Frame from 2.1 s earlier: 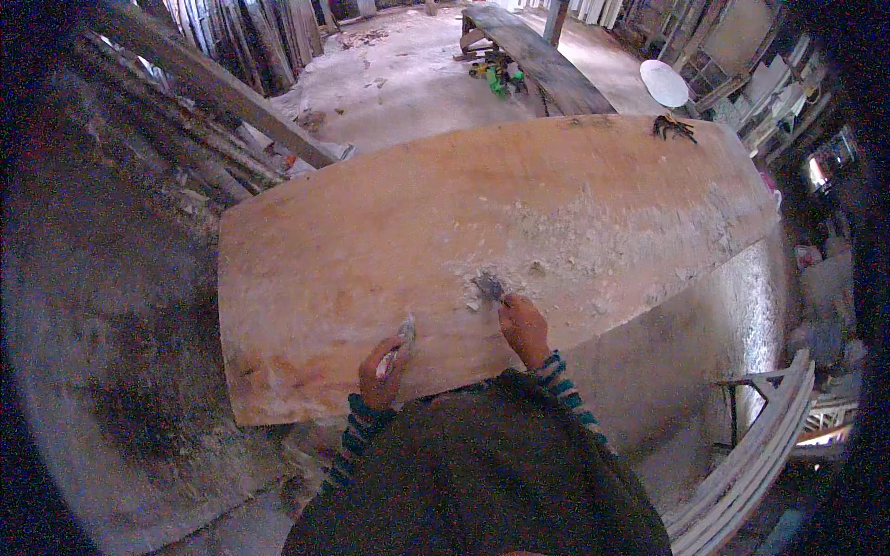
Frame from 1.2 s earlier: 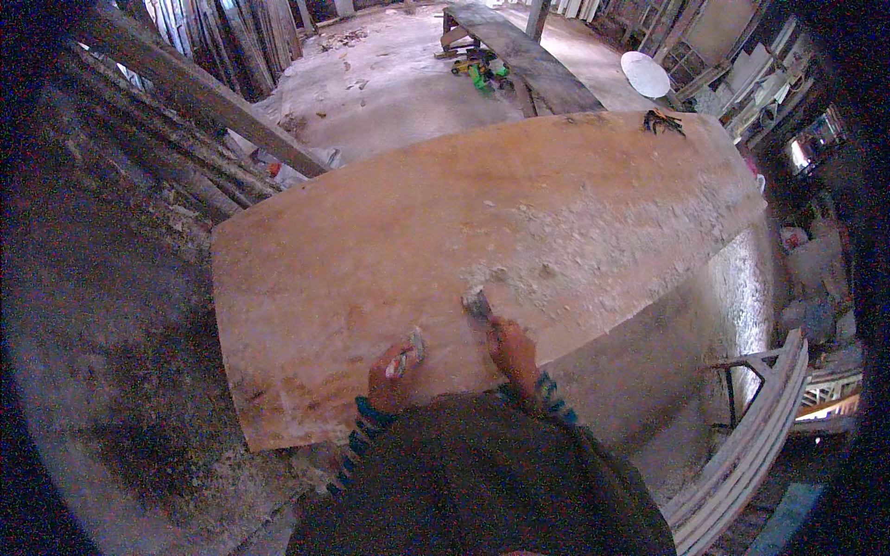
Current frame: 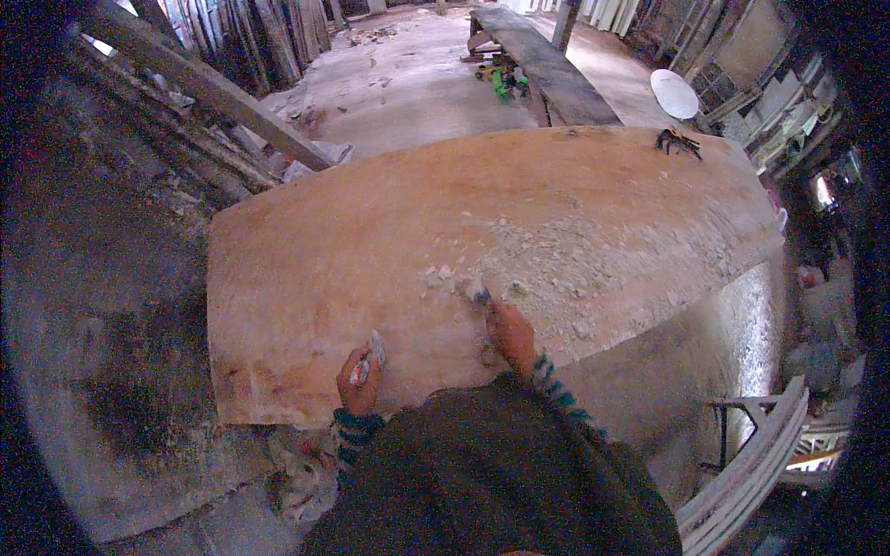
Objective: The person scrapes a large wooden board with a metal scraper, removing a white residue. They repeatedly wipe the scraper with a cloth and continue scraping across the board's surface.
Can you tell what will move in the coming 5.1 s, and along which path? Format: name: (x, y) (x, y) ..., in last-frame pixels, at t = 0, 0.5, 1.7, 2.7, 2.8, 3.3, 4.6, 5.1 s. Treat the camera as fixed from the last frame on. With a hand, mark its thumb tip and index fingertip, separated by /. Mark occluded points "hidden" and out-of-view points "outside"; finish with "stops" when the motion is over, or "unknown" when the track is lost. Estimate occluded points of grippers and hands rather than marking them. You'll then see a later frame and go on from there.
metal scraper: (485, 299) (521, 348) (592, 333) (609, 347) (610, 348) (642, 334) (640, 327) (626, 331)
small plaster-coated paintbrush: (370, 357) (386, 324) (527, 259) (475, 219) (466, 214) (596, 249) (525, 301) (498, 269)
left hand: (374, 360)/(370, 350) (392, 325)/(383, 312) (533, 265)/(531, 259) (492, 227)/(486, 226) (473, 217)/(467, 216) (593, 251)/(593, 243) (526, 298)/(517, 295) (503, 269)/(498, 263)
right hand: (484, 315)/(489, 304) (532, 368)/(537, 359) (597, 359)/(602, 349) (611, 374)/(617, 366) (612, 373)/(617, 364) (642, 361)/(647, 350) (643, 354)/(647, 344) (631, 357)/(634, 346)

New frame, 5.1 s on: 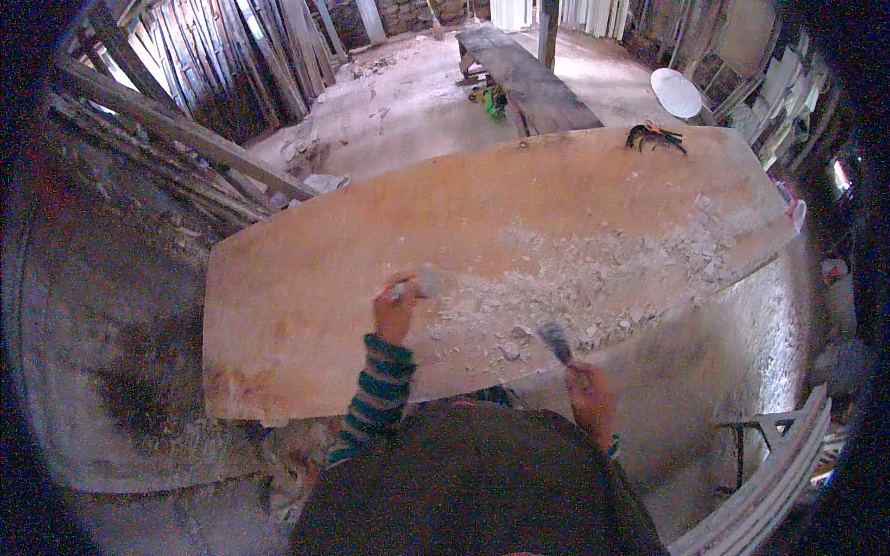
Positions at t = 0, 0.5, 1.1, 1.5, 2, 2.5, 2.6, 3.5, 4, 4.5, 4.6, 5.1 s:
metal scraper: (560, 349) (465, 365) (471, 365) (488, 355) (492, 291) (473, 306) (469, 282) (522, 326) (524, 275) (543, 337) (538, 309) (534, 347)
small plaster-coated paintbrush: (414, 285) (358, 359) (349, 360) (350, 358) (356, 355) stops
left hand: (418, 285)/(417, 279) (358, 364)/(354, 357) (349, 365)/(351, 357) (350, 363)/(354, 356) (354, 358)/(356, 351) stops
right hand: (566, 378)/(572, 366) (475, 381)/(483, 375) (474, 380)/(489, 381) (489, 374)/(504, 375) (493, 309)/(509, 306) (473, 319)/(486, 320) (474, 296)/(488, 296) (528, 347)/(542, 343) (524, 288)/(536, 290) (543, 354)/(554, 350) (542, 322)/(552, 317) (538, 360)/(550, 358)

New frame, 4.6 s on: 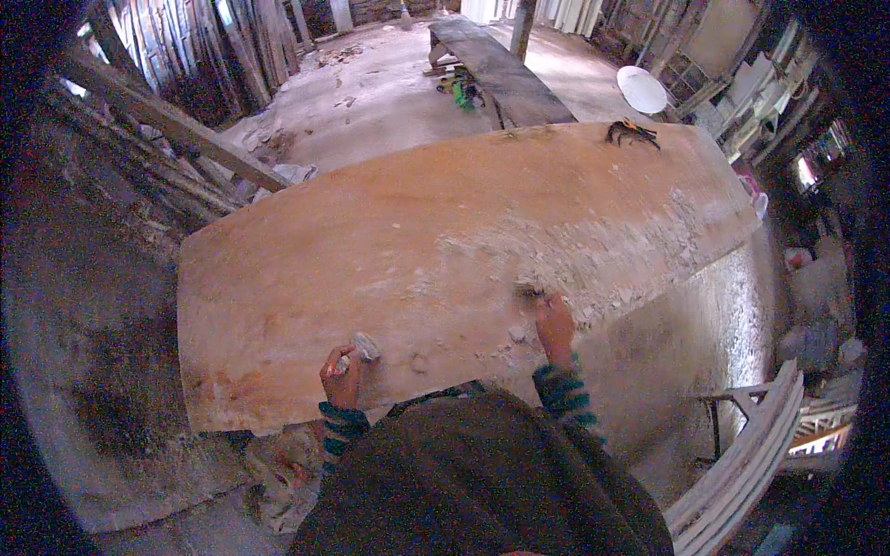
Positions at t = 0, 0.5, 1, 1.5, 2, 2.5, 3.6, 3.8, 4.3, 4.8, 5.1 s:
metal scraper: (534, 293) (533, 330) (557, 318) (552, 251) (565, 297) (589, 322) (592, 252) (581, 306) (586, 262) (431, 295) (444, 296)
small plaster-coated paintbrush: (359, 350) (358, 352) (359, 352) (361, 349) (359, 358) (359, 359) (362, 354) (365, 357) (362, 355) (346, 360) (331, 368)
left hand: (356, 356)/(354, 351) (354, 357)/(354, 352) (359, 357)/(358, 352) (361, 352)/(360, 348) (359, 358)/(358, 355) (360, 361)/(358, 357) (367, 363)/(363, 358) (366, 361)/(362, 357) (362, 360)/(360, 357) (345, 366)/(341, 359) (330, 374)/(327, 368)
right hand: (539, 305)/(547, 300) (538, 341)/(548, 339) (563, 334)/(572, 334) (560, 261)/(569, 264) (566, 304)/(574, 302) (596, 328)/(603, 328) (599, 266)/(605, 271) (586, 312)/(594, 313) (586, 270)/(594, 269) (441, 306)/(449, 301) (451, 307)/(461, 303)

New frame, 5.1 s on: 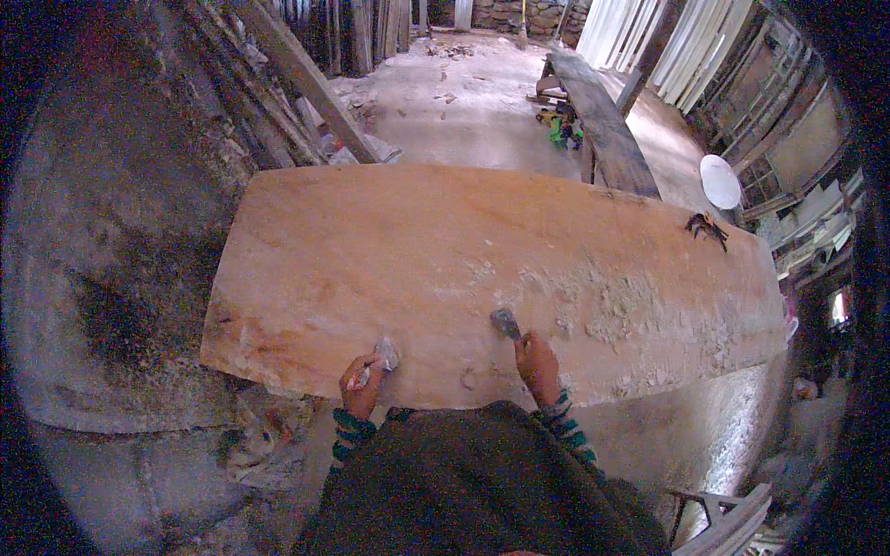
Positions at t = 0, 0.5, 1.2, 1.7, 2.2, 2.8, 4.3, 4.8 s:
metal scraper: (510, 328) (514, 320) (517, 344) (507, 314) (499, 296) (482, 292) (460, 337) (520, 357)
small plaster-coated paintbrush: (380, 359) (385, 356) (391, 357) (392, 357) (390, 350) (368, 327) (368, 328) (502, 292)
left hand: (377, 364)/(376, 356) (382, 362)/(383, 355) (390, 361)/(391, 354) (390, 359)/(392, 353) (387, 352)/(390, 345) (368, 333)/(370, 327) (365, 329)/(366, 323) (504, 299)/(498, 298)
right hand: (515, 340)/(524, 340) (520, 334)/(528, 334) (521, 357)/(531, 358) (511, 329)/(522, 328) (501, 312)/(512, 311) (484, 304)/(494, 304) (467, 353)/(476, 354) (523, 383)/(531, 383)

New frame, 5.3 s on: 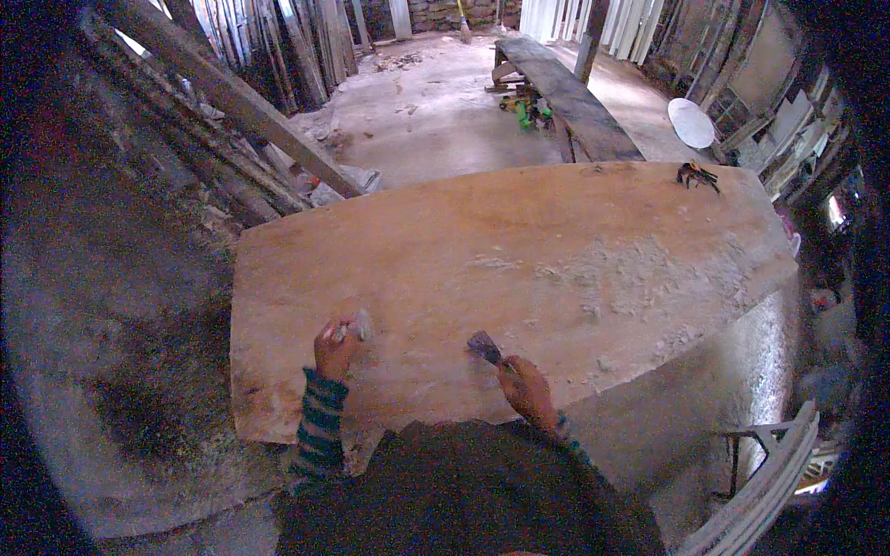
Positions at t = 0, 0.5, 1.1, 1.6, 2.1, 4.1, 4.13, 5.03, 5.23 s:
metal scraper: (489, 353) (483, 320) (566, 343) (590, 351) (599, 353) (498, 305) (497, 306) (614, 355) (606, 338)
small plaster-coated paintbrush: (355, 327) (359, 382) (525, 304) (495, 285) (415, 242) (404, 355) (406, 355) (555, 254) (492, 238)
left hand: (358, 328)/(358, 323) (356, 385)/(353, 380) (519, 305)/(521, 296) (489, 288)/(483, 291) (438, 249)/(436, 248) (410, 360)/(406, 354) (408, 361)/(405, 355) (550, 258)/(544, 258) (500, 243)/(494, 245)
right hand: (505, 371)/(513, 362) (488, 330)/(497, 326) (570, 361)/(577, 359) (593, 378)/(598, 373) (607, 379)/(611, 373) (512, 302)/(517, 298) (509, 312)/(515, 308) (620, 374)/(626, 371) (614, 361)/(619, 356)

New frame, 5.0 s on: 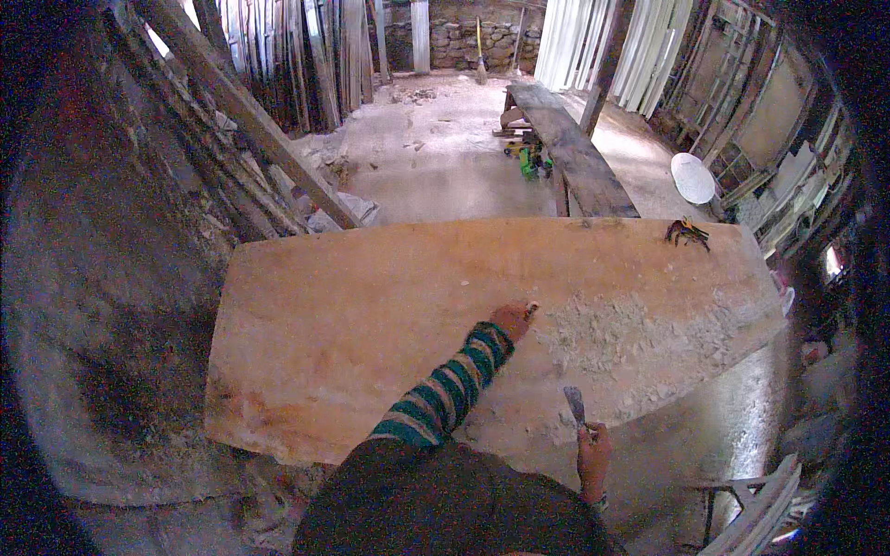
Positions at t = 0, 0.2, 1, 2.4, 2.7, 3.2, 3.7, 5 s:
metal scraper: (577, 410) (569, 394) (611, 414) (636, 392) (644, 413) (620, 365) (588, 318) (583, 317)
small plaster-coated paintbrush: (531, 309) (472, 288) (498, 274) (563, 280) (555, 282) (535, 305) (411, 431) (427, 412)
left hand: (525, 313)/(520, 312) (480, 294)/(473, 295) (508, 277)/(504, 278) (560, 286)/(560, 280) (557, 285)/(553, 273) (541, 316)/(545, 307) (416, 433)/(410, 427) (428, 412)/(426, 410)
right hand: (581, 429)/(588, 426) (575, 417)/(581, 412) (614, 436)/(619, 433) (641, 414)/(645, 410) (646, 434)/(649, 432) (629, 383)/(630, 379) (594, 331)/(597, 328) (586, 326)/(590, 321)

